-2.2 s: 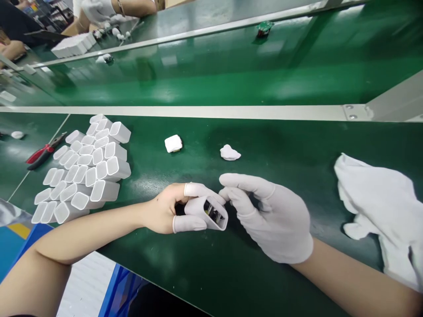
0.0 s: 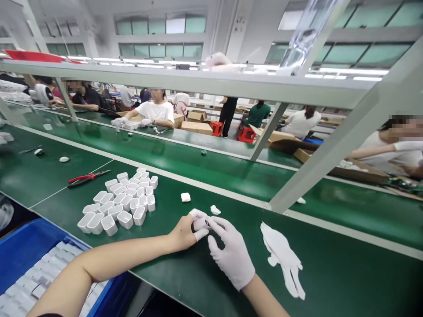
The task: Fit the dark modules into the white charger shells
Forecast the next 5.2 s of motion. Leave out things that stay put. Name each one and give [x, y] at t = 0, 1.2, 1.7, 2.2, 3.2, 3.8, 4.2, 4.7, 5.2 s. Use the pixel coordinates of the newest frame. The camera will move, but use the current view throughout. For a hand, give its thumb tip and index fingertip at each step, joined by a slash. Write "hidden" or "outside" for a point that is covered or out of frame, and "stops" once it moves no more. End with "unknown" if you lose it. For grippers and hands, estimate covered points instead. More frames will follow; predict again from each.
white charger shell: [201, 225] [202, 164] [182, 149] stops
white charger shell: hidden hidden [162, 180] [190, 204] [193, 212] [204, 221] [206, 227] stops
dark module with white pad: [186, 197] [186, 197] [193, 197] [221, 172] [222, 199] [222, 224] [222, 224] [218, 226] [223, 222]
left hand: [207, 233]/[208, 221] [175, 202]/[173, 195] [165, 179]/[162, 175] [190, 210]/[192, 194] [194, 222]/[196, 206] [201, 225]/[206, 205] [203, 236]/[209, 218] [203, 236]/[210, 217] [204, 238]/[211, 221]
right hand: [214, 234]/[205, 219] [208, 180]/[208, 172] [193, 201]/[192, 192] [214, 171]/[217, 169] unknown

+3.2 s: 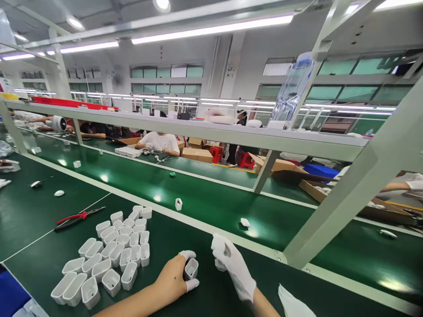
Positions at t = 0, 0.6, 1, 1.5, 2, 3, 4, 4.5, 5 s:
white charger shell: [191, 269] [204, 287] [206, 296] [209, 296] [209, 298] [210, 310] stops
dark module with white pad: [224, 252] [226, 294] [226, 294] [221, 298] [227, 292] [213, 306] stops
left hand: [192, 285]/[195, 259] [200, 292]/[206, 262] [203, 311]/[210, 281] [204, 311]/[212, 280] [205, 315]/[213, 287] outside/[210, 309] outside/[212, 301] outside/[212, 298] outside/[212, 302]

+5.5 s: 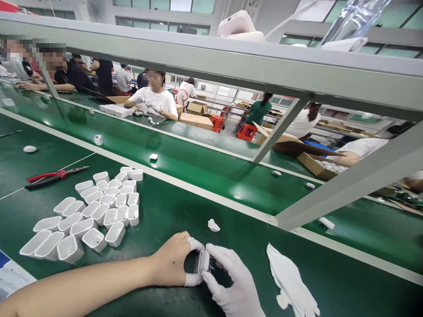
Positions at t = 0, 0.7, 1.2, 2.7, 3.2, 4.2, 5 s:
white charger shell: [201, 262] [200, 263] [201, 263] [200, 267] [199, 271] [202, 270] [200, 266]
right hand: [206, 266]/[206, 247] [206, 269]/[202, 249] [212, 272]/[204, 269] [206, 271]/[204, 249] [207, 270]/[209, 249] [212, 270]/[205, 271] [205, 266]/[206, 282]

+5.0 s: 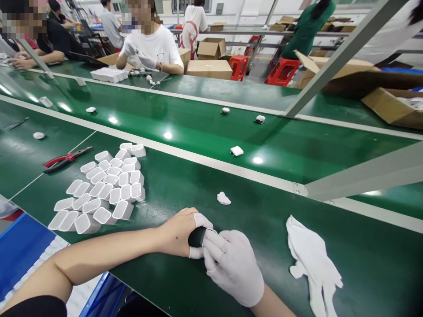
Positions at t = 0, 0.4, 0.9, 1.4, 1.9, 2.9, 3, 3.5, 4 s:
white charger shell: [207, 240] [208, 239] [209, 241] [206, 247] [208, 254] [210, 243] [209, 242] [236, 155] [223, 152]
dark module with white pad: [236, 151] [236, 151] [236, 151] [236, 151] [219, 176] [181, 230] [174, 234] [170, 226] [166, 222]
left hand: [204, 252]/[212, 232] [205, 251]/[212, 231] [205, 254]/[214, 236] [208, 200]/[214, 192] [207, 147]/[204, 141] [197, 209]/[196, 187] [195, 211]/[195, 190] [193, 213]/[195, 191] [190, 209]/[190, 186]
right hand: [209, 244]/[211, 256] [217, 244]/[209, 246] [223, 245]/[214, 251] [217, 253]/[210, 264] [221, 256]/[217, 272] [223, 242]/[214, 238] [222, 238]/[218, 221] [234, 145]/[238, 143] [218, 174]/[220, 167]

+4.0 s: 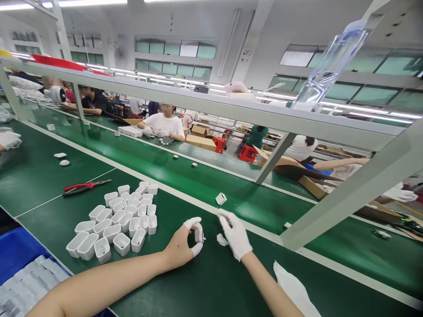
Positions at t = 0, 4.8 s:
dark module with white pad: [198, 234] [239, 294]
right hand: [219, 215]/[218, 211] [233, 272]/[226, 283]

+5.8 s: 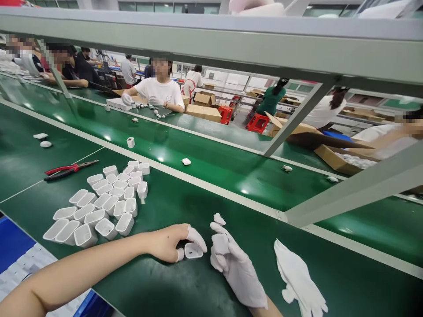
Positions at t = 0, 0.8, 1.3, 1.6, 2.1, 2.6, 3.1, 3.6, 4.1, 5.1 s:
dark module with white pad: [221, 245] [221, 245] [219, 240] [218, 257] [216, 249] [213, 248] [206, 253] [203, 255] [203, 256] [204, 259]
white charger shell: [193, 251] [201, 249] [200, 243] [200, 245] [201, 246] [202, 254] [200, 254] [199, 255] [199, 256] [200, 258]
left hand: [180, 253]/[208, 255] [197, 264]/[206, 239] [197, 258]/[203, 233] [197, 259]/[204, 235] [198, 260]/[205, 236] [201, 272]/[206, 246] [202, 271]/[206, 246] [203, 273]/[204, 247] [201, 272]/[206, 249] [197, 274]/[204, 253]
right hand: [229, 238]/[214, 228] [230, 237]/[215, 226] [214, 244]/[218, 221] [210, 259]/[215, 240] [211, 254]/[213, 235] [209, 254]/[218, 230] [207, 261]/[207, 240] [206, 261]/[203, 240] [208, 261]/[203, 241] [206, 263]/[203, 245]

